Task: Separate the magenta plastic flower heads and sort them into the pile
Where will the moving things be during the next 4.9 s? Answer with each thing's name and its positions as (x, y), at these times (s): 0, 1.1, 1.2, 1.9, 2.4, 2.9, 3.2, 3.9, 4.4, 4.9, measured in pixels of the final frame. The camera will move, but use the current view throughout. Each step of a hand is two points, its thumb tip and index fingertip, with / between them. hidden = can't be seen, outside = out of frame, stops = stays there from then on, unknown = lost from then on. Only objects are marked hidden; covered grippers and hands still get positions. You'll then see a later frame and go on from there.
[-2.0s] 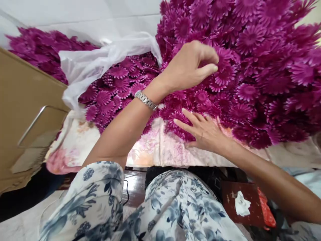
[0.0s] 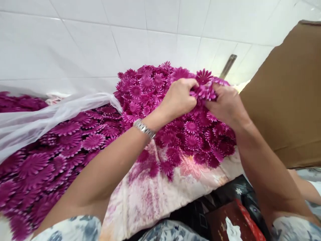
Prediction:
large bunch of magenta flower heads: (203, 88) (208, 95) (208, 95) hidden hidden hidden hidden hidden hidden hidden
small bunch of magenta flower heads: (168, 167) (168, 167) (168, 167) (168, 167) (167, 166) (167, 162) (182, 121) hidden hidden hidden
left hand: (191, 96)/(200, 98) (199, 101)/(202, 101) (200, 100)/(204, 99) (161, 114)/(168, 111) (156, 172)/(163, 165) (160, 168)/(168, 160) (150, 153)/(156, 147) (131, 176)/(142, 174) (98, 219)/(112, 211) (66, 196)/(82, 182)
right hand: (204, 97)/(199, 97) (211, 102)/(211, 89) (211, 101)/(212, 89) (199, 126)/(198, 108) (175, 168)/(166, 150) (171, 162)/(164, 162) (181, 120)/(174, 125) (168, 100)/(166, 90) (95, 152)/(95, 147) (89, 167)/(89, 166)

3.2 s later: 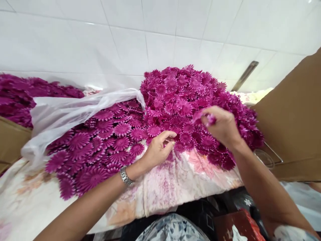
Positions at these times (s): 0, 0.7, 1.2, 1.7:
left hand: (173, 143)/(178, 139) (158, 159)/(166, 160) (132, 188)/(140, 186) (110, 165)/(120, 157)
right hand: (205, 116)/(197, 120) (197, 98)/(194, 89) (125, 137)/(124, 133) (126, 146)/(125, 146)

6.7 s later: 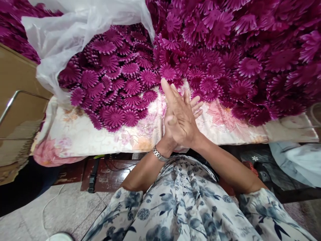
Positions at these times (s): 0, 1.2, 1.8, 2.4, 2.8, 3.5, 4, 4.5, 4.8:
stack of nested magenta flower heads: hidden (179, 118) (190, 120) (181, 123) (181, 121) (166, 117) hidden hidden hidden
left hand: (177, 96)/(190, 92) (180, 107)/(184, 106) (193, 110)/(194, 107) (180, 108)/(185, 109) (176, 105)/(182, 109) (158, 103)/(170, 115) (171, 103)/(179, 104) (167, 99)/(171, 92) (168, 97)/(176, 83)
right hand: (163, 116)/(160, 81) (311, 125)/(315, 118) (285, 126)/(286, 121) unknown

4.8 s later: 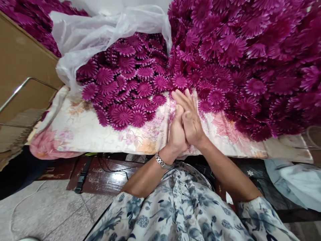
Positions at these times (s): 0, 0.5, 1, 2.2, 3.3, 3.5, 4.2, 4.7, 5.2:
left hand: (183, 104)/(191, 92) (185, 114)/(191, 111) (174, 111)/(183, 107) (185, 124)/(185, 126) (186, 122)/(188, 123) (184, 122)/(186, 127) (185, 123)/(187, 125) (183, 120)/(186, 124) (179, 120)/(182, 124)
right hand: (184, 114)/(171, 91) (195, 103)/(178, 90) (185, 123)/(185, 119) (210, 115)/(208, 116) (186, 126)/(188, 125) (188, 122)/(188, 125) (183, 124)/(183, 127) (187, 123)/(188, 123) (210, 113)/(212, 107)

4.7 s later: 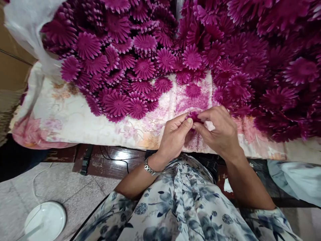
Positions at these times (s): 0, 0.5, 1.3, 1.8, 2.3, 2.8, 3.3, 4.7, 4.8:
stack of nested magenta flower heads: (194, 120) (191, 120) (192, 120) (193, 120) (196, 120) (195, 116) (202, 107) stops
right hand: (201, 120)/(203, 119) (232, 108)/(237, 101) (230, 103)/(244, 89) (229, 101)/(228, 101) (198, 118)/(201, 122) (196, 120)/(197, 120) (219, 98)/(217, 98) (202, 107)/(203, 110) (204, 107)/(206, 111)

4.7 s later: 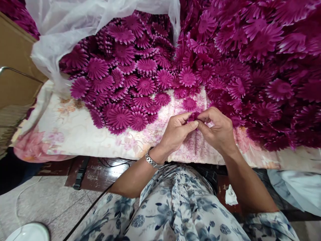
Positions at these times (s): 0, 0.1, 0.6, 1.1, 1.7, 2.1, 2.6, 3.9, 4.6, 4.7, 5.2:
stack of nested magenta flower heads: (195, 118) (195, 119) (194, 118) (197, 120) (196, 121) (196, 123) (197, 123) (197, 125) (199, 128) stops
single magenta flower head: hidden hidden hidden hidden hidden hidden hidden (202, 119) (214, 116) (209, 117) (221, 117)
left hand: (206, 122)/(201, 121) (205, 123)/(202, 122) (196, 116)/(192, 120) (209, 131)/(200, 126) (201, 126)/(192, 129) (197, 123)/(185, 130) (195, 124)/(196, 122) (200, 122)/(196, 124) (209, 125)/(202, 128) (208, 126)/(200, 128) (201, 124)/(198, 126)
right hand: (196, 120)/(198, 123) (198, 120)/(200, 124) (211, 114)/(208, 116) (201, 123)/(202, 122) (199, 122)/(200, 122) (200, 122)/(201, 124) (206, 121)/(207, 124) (200, 124)/(205, 114) (215, 117)/(220, 134) (212, 118)/(217, 134) (226, 113)/(230, 129)

